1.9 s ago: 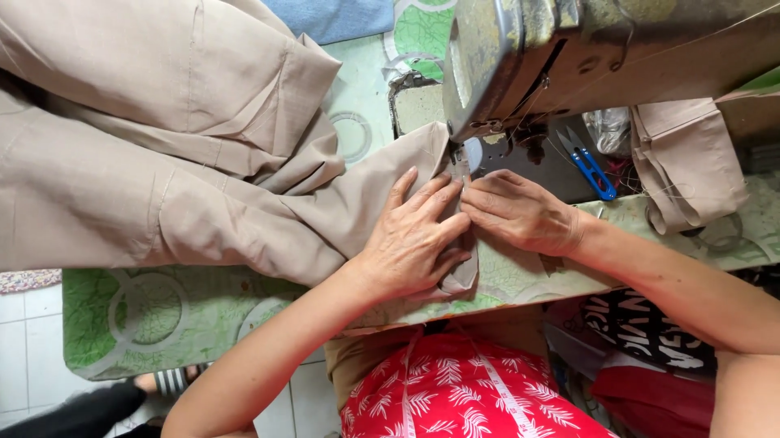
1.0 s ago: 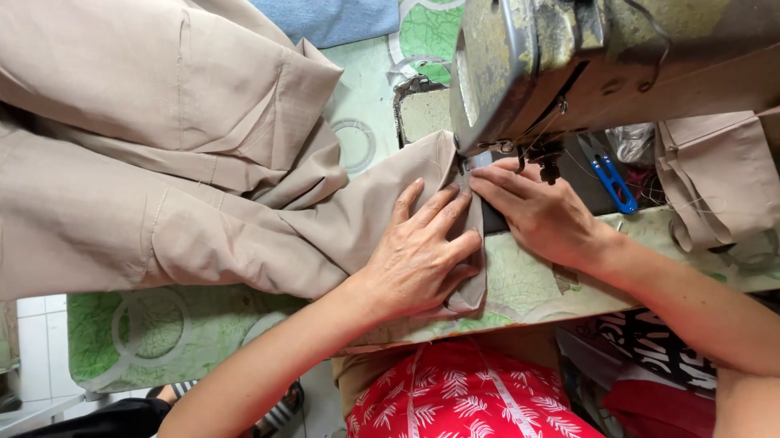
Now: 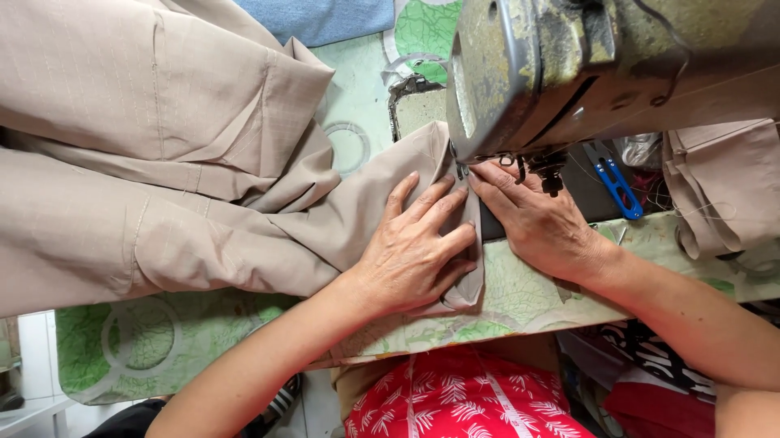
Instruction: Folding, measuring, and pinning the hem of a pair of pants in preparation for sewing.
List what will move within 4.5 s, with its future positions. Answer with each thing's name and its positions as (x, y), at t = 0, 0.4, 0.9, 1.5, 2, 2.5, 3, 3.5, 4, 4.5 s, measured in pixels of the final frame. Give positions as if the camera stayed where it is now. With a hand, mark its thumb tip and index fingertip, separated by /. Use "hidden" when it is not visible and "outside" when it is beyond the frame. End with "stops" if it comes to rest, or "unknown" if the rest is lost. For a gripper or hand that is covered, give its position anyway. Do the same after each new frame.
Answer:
beige pants: (195, 189) (192, 184) (195, 179) (195, 188) (167, 199) (183, 193) (191, 191) (196, 182) (191, 180) (194, 175)
left hand: (478, 265)/(470, 231) (475, 254)/(465, 221) (475, 242)/(465, 209) (464, 243)/(460, 222) (407, 213)/(406, 231) (489, 318)/(451, 291) (476, 304)/(474, 249) (477, 280)/(475, 234) (477, 257)/(476, 214) (471, 230)/(473, 188)
right hand: (505, 198)/(470, 181) (510, 199)/(471, 175) (510, 189)/(472, 169) (487, 268)/(470, 261) (482, 272)/(473, 261) (476, 313)/(484, 307) (482, 320)/(470, 304) (486, 304)/(472, 285) (485, 282)/(475, 270) (479, 253)/(473, 245)

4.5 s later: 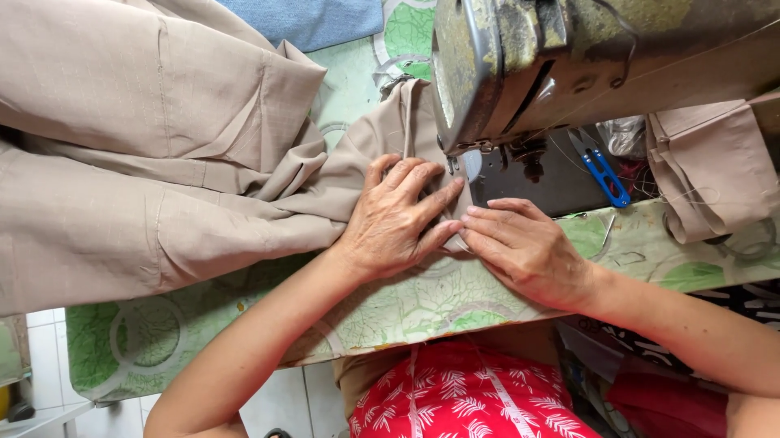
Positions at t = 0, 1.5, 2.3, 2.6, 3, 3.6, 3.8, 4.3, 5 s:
beige pants: (195, 176) (193, 193) (192, 187) (193, 189) (190, 188) (189, 178) (188, 178) (189, 167) (189, 163)
left hand: (461, 223)/(462, 183) (466, 293)/(453, 259) (471, 295)/(463, 243) (469, 293)/(463, 243) (469, 290)/(466, 234) (466, 268)/(465, 212) (464, 262)/(463, 205) (463, 247)/(460, 190) (459, 227)/(454, 180)
right hand: (470, 245)/(464, 238) (481, 280)/(469, 267) (484, 264)/(469, 248) (484, 264)/(470, 246) (480, 259)/(468, 242) (485, 235)/(465, 218) (484, 229)/(463, 212) (487, 212)/(460, 198) (495, 190)/(460, 182)

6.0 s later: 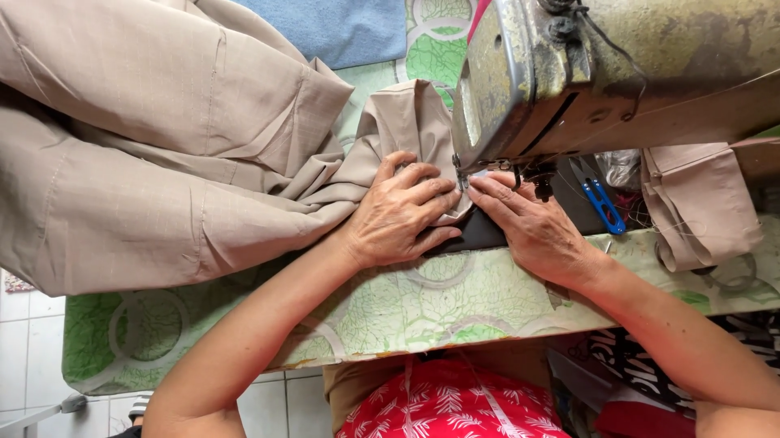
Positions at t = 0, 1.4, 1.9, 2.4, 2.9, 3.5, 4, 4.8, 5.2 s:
beige pants: (213, 164) (201, 162) (186, 161) (162, 216) (159, 222) (176, 216) (197, 207) (197, 198) (180, 219)
blue thread snips: (598, 201) (598, 201) (598, 201) (598, 201) (598, 201) (598, 201) (598, 201) (598, 201) (615, 202)
sewing pin: hidden hidden hidden hidden hidden (585, 164) (671, 147) outside hidden
left hand: (463, 230)/(460, 197) (453, 195)/(458, 182) (437, 193)/(431, 191) (377, 378)/(387, 355) (404, 357)/(407, 347) (382, 356)/(384, 348) (380, 351)/(380, 343) (374, 351)/(372, 341) (366, 342)/(367, 329)

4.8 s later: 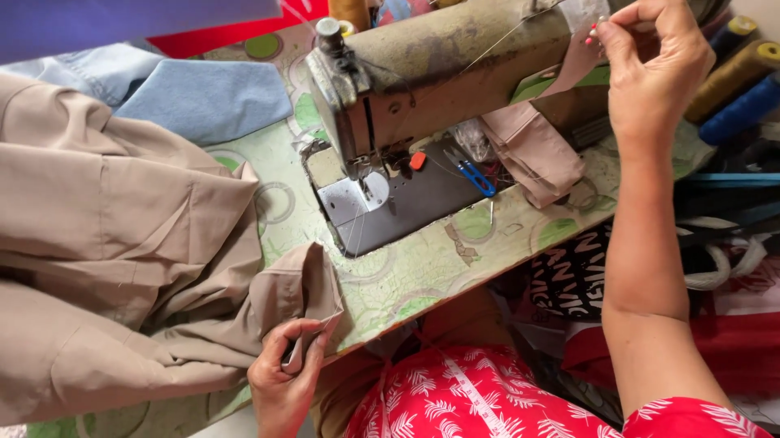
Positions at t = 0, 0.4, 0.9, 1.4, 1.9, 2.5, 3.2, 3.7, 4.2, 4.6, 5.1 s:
beige pants: (128, 249) (116, 266) (107, 300) (112, 317) (114, 317) (106, 328) (106, 326) (98, 328) (96, 331) (93, 333) (102, 331)
blue thread snips: (472, 174) (481, 173) (419, 235) (337, 316) (331, 321) (322, 339) (321, 309) (330, 305) (315, 324) (373, 292) (360, 310)
left hand: (319, 337)/(315, 329) (306, 327)/(302, 316) (295, 332)/(286, 327) (310, 343)/(298, 325) (310, 350)/(301, 327) (296, 345)/(292, 329) (292, 334)/(288, 326) (284, 324)/(282, 327) (306, 330)/(294, 334) (329, 355)/(326, 354) (356, 372)/(349, 363)
right hand: (604, 21)/(616, 28) (483, 179)/(483, 163) (440, 207)/(430, 203) (325, 332)/(338, 318) (324, 333)/(337, 325) (322, 334)/(301, 326) (302, 316)/(289, 303) (314, 316)/(311, 291) (321, 327)/(334, 316) (362, 297)/(357, 279) (368, 305)/(348, 294)

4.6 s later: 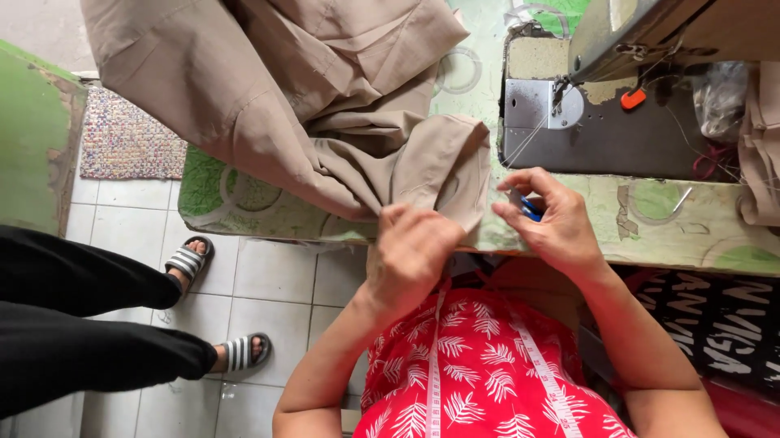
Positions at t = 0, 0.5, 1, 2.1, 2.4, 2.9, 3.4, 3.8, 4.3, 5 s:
beige pants: (286, 97) (289, 101) (289, 98) (291, 88) (288, 74) (273, 69) (238, 44) (266, 50) (290, 32) (293, 118)
blue thread snips: (526, 206) (505, 215) (542, 211) (627, 162) (650, 148) stops
left hand: (466, 238)/(462, 236) (479, 267)/(471, 256) (479, 236)/(469, 235) (499, 276)/(473, 234) (459, 252)/(474, 261) (265, 233)/(238, 202) outside (240, 19)/outside outside (206, 162)/(227, 112)
right hand: (498, 206)/(504, 187) (494, 217)/(485, 196) (512, 215)/(513, 196) (545, 197)/(542, 193) (520, 243)/(499, 208) (441, 243)/(431, 227) (392, 9)/outside (258, 15)/outside (538, 140)/(527, 115) (530, 289)/(510, 256)

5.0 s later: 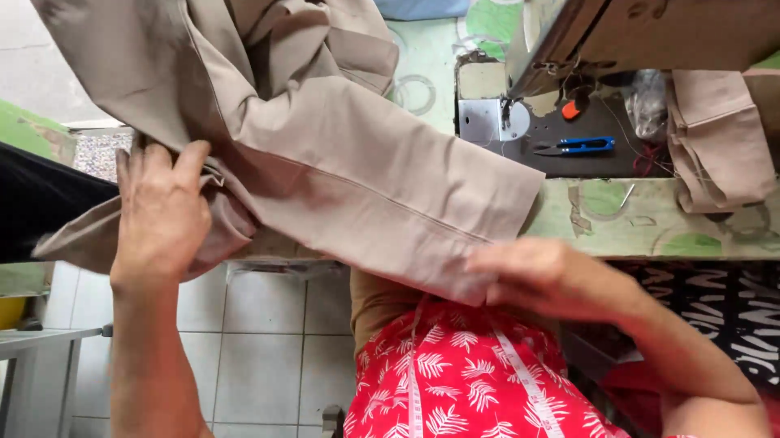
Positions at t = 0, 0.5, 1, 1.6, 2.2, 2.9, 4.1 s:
beige pants: (268, 146) (269, 149) (264, 140) (267, 136) (267, 136) (261, 148) (283, 158)
left hand: (187, 190)/(205, 144) (419, 199)/(400, 146) (409, 200)/(413, 154) (499, 143)/(483, 131) (477, 114)/(474, 117) (426, 187)/(394, 144) (488, 256)/(479, 235)
right hand: (496, 287)/(474, 257) (443, 247)/(432, 195) (572, 148)/(568, 140) (536, 124)/(531, 113) (534, 136)/(504, 130) (452, 216)/(429, 179) (470, 307)/(471, 297)

